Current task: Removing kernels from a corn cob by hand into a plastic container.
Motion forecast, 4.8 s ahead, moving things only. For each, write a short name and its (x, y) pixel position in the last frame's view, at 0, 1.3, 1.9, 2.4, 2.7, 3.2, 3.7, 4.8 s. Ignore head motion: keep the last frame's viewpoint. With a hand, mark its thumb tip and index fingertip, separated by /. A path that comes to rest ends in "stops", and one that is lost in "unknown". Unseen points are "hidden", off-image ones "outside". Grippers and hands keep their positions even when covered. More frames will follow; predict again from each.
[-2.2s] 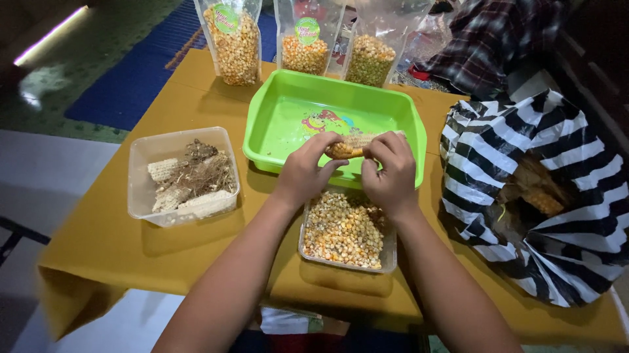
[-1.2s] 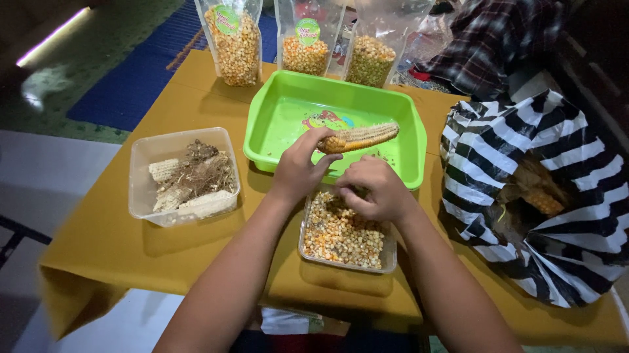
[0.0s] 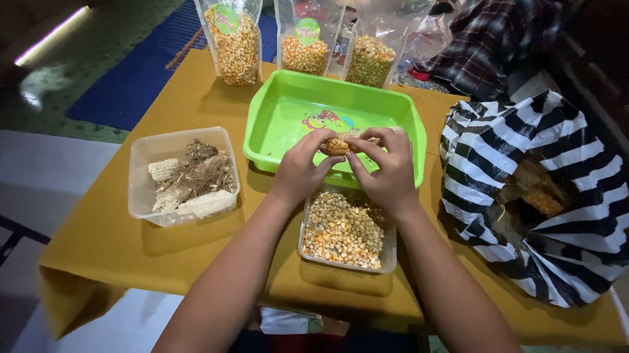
partly shelled corn cob: (362, 143) (359, 145) (361, 144) (361, 143) (362, 144) (359, 128) (365, 136) (368, 142)
left hand: (344, 157)/(339, 135) (342, 159)/(339, 135) (341, 159)/(340, 138) (341, 158)/(340, 138) (344, 160)/(341, 139) (335, 147)/(320, 122) (342, 150)/(329, 125) (342, 157)/(342, 132)
right hand: (348, 152)/(346, 139) (348, 150)/(347, 141) (352, 151)/(350, 148) (354, 151)/(351, 148) (356, 151)/(352, 148) (381, 155)/(375, 162) (348, 190)/(342, 186) (347, 149)/(347, 141)

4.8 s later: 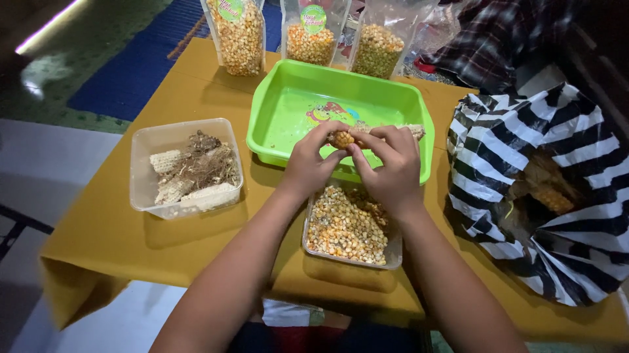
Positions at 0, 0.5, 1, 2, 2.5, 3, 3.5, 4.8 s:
partly shelled corn cob: (375, 135) (375, 138) (374, 135) (369, 125) (367, 123) (372, 129) (372, 133) (376, 133)
left hand: (348, 151)/(348, 124) (351, 151)/(349, 128) (351, 150)/(347, 127) (345, 142)/(331, 117) (345, 142)/(330, 116) (349, 146)/(339, 120) (345, 148)/(345, 122) (349, 147)/(349, 123)
right hand: (353, 143)/(354, 134) (359, 143)/(357, 139) (355, 139)/(353, 136) (386, 143)/(378, 163) (349, 189)/(346, 188) (358, 142)/(358, 128) (353, 137)/(352, 133) (365, 137)/(360, 137)

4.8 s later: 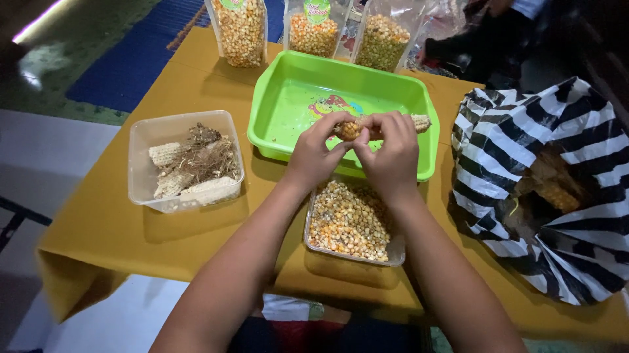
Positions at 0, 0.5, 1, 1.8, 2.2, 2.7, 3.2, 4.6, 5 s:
partly shelled corn cob: (381, 126) (377, 122) (375, 117) (373, 112) (369, 113) (372, 117) (381, 130) (383, 132) (378, 126)
left hand: (353, 141)/(353, 117) (352, 137)/(345, 111) (349, 134)/(338, 108) (348, 130)/(334, 103) (340, 128)/(326, 100) (343, 130)/(330, 102) (356, 143)/(352, 114) (352, 147)/(360, 121) (353, 140)/(350, 115)
right hand: (370, 131)/(365, 130) (394, 129)/(385, 136) (358, 168)/(350, 161) (362, 173)/(357, 164) (416, 117)/(416, 98) (393, 123)/(394, 114) (359, 131)/(362, 121) (360, 138)/(367, 137) (378, 133)/(377, 143)

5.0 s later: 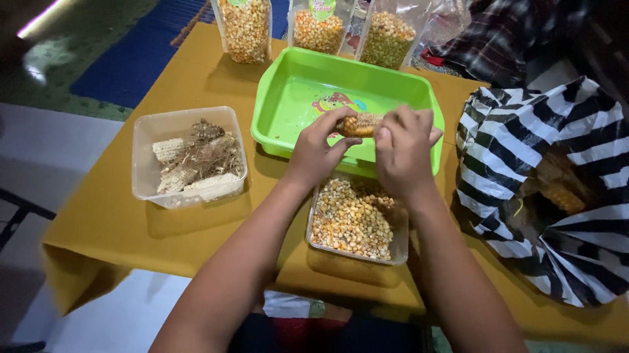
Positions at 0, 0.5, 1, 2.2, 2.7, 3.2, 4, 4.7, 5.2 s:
right hand: (383, 131)/(381, 142) (353, 190)/(351, 186) (359, 129)/(357, 119) (367, 131)/(366, 128) (367, 132)/(369, 129) (384, 137)/(381, 143) (355, 161)/(353, 158) (361, 129)/(361, 112) (364, 129)/(357, 116)

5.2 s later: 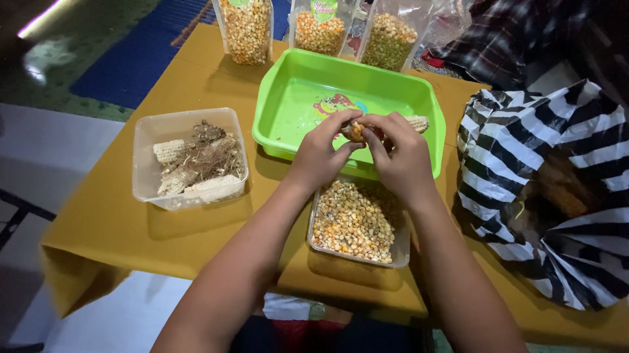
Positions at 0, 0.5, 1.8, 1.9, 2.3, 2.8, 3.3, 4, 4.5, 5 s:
partly shelled corn cob: (385, 127) (385, 128) (376, 116) (375, 116) (376, 116) (378, 117) (378, 117) (369, 120) (363, 116) (361, 120)
left hand: (359, 144)/(361, 111) (357, 143)/(361, 110) (355, 132)/(343, 99) (353, 131)/(341, 98) (353, 131)/(341, 98) (354, 132)/(341, 97) (351, 129)/(336, 95) (354, 133)/(343, 101) (348, 123)/(328, 97) (349, 126)/(330, 98)
right hand: (365, 131)/(359, 118) (368, 129)/(360, 122) (371, 170)/(368, 179) (369, 173)/(369, 182) (362, 183)/(360, 188) (392, 128)/(391, 127) (383, 135)/(398, 106) (378, 134)/(393, 109) (379, 133)/(392, 110) (388, 127)/(388, 117)

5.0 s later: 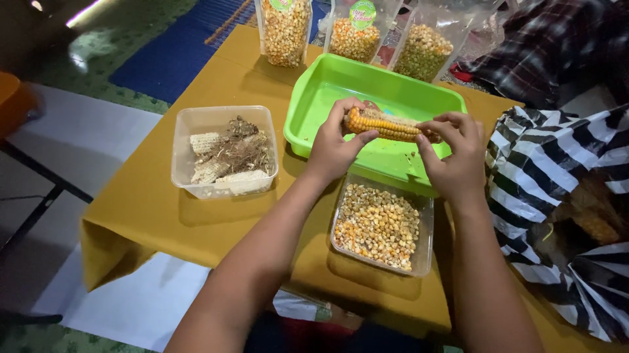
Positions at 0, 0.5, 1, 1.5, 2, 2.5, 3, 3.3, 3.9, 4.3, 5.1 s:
partly shelled corn cob: (394, 126) (396, 129) (389, 130) (388, 127) (388, 130) (385, 129) (392, 135) (390, 135) (394, 139) stops
left hand: (382, 131)/(366, 103) (382, 137)/(367, 109) (381, 138)/(365, 109) (376, 131)/(366, 111) (376, 136)/(366, 115) (377, 139)/(367, 115) (386, 143)/(377, 118) (384, 144)/(376, 123) (385, 149)/(377, 125) (385, 149)/(382, 126) (384, 151)/(382, 125)
right hand: (420, 136)/(421, 126) (420, 140)/(421, 134) (417, 140)/(416, 135) (419, 135)/(419, 130) (404, 140)/(406, 128) (400, 139)/(401, 127) (408, 144)/(411, 134) (406, 143)/(407, 139) (393, 144)/(392, 134) (394, 143)/(394, 136) (389, 144)/(394, 135)

